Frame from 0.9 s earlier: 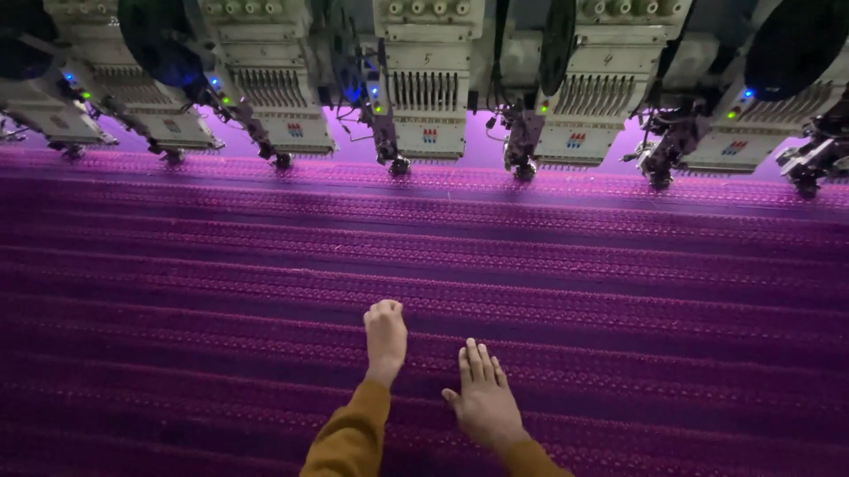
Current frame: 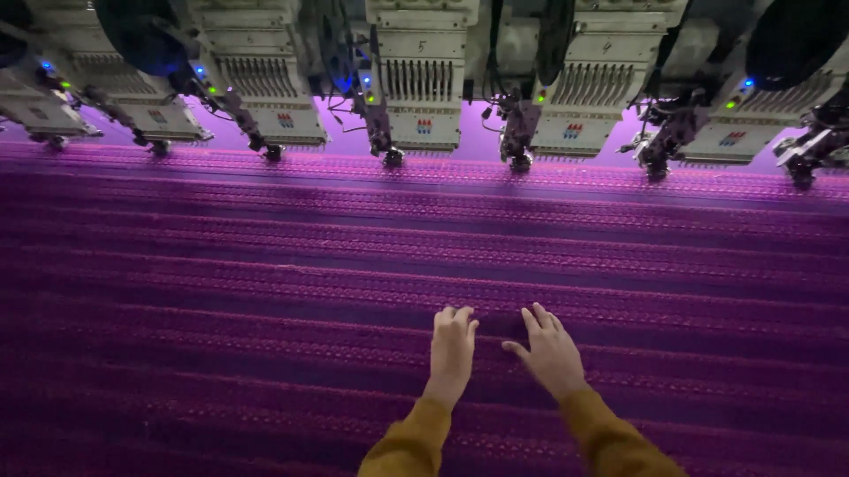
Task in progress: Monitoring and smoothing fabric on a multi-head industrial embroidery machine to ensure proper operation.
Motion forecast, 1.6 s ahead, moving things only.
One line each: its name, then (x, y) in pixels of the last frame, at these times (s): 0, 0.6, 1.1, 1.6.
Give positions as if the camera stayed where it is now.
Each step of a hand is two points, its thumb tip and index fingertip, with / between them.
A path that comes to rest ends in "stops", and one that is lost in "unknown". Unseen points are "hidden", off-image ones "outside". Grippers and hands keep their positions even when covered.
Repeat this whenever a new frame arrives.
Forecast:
left hand: (475, 323)/(470, 308) (492, 296)/(492, 297) (469, 319)/(469, 321) (482, 312)/(483, 313)
right hand: (501, 343)/(526, 307) (507, 348)/(527, 310) (510, 347)/(531, 312) (515, 361)/(532, 323)

